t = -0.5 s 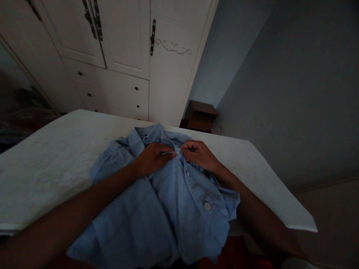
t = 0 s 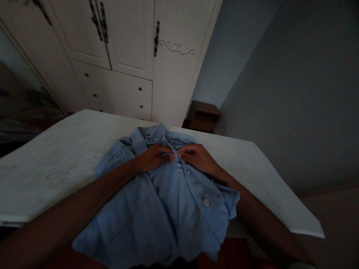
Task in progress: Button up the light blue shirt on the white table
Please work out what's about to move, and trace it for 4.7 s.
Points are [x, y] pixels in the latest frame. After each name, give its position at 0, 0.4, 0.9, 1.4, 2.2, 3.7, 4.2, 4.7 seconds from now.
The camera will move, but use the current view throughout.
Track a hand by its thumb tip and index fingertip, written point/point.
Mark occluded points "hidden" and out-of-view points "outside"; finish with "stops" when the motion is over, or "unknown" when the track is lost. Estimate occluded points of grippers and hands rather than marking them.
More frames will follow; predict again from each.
left hand: [176, 157]/[174, 163] [174, 160]/[172, 165] [174, 161]/[172, 166] [176, 156]/[170, 162] [177, 160]/[173, 164] [175, 161]/[173, 165] [176, 163]/[174, 167] [170, 154]/[170, 156]
right hand: [179, 154]/[177, 157] [178, 156]/[174, 159] [178, 157]/[173, 159] [177, 153]/[174, 154] [178, 159]/[178, 163] [177, 157]/[176, 161] [179, 156]/[178, 160] [181, 150]/[183, 154]

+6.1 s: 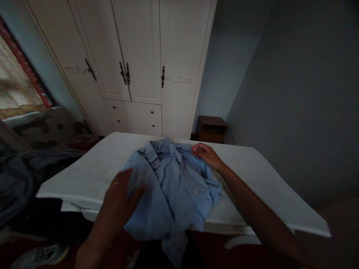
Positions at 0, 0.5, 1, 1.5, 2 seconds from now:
light blue button-up shirt: [170, 187] [169, 190] [157, 180] [152, 183] [148, 180]
left hand: [148, 183]/[139, 167] [136, 193]/[137, 182] [106, 144]/[104, 139] [133, 163]/[132, 166] [129, 211]/[128, 194]
right hand: [193, 149]/[191, 150] [204, 181]/[201, 162] [225, 151]/[222, 141] [199, 165]/[196, 155] [178, 206]/[174, 209]

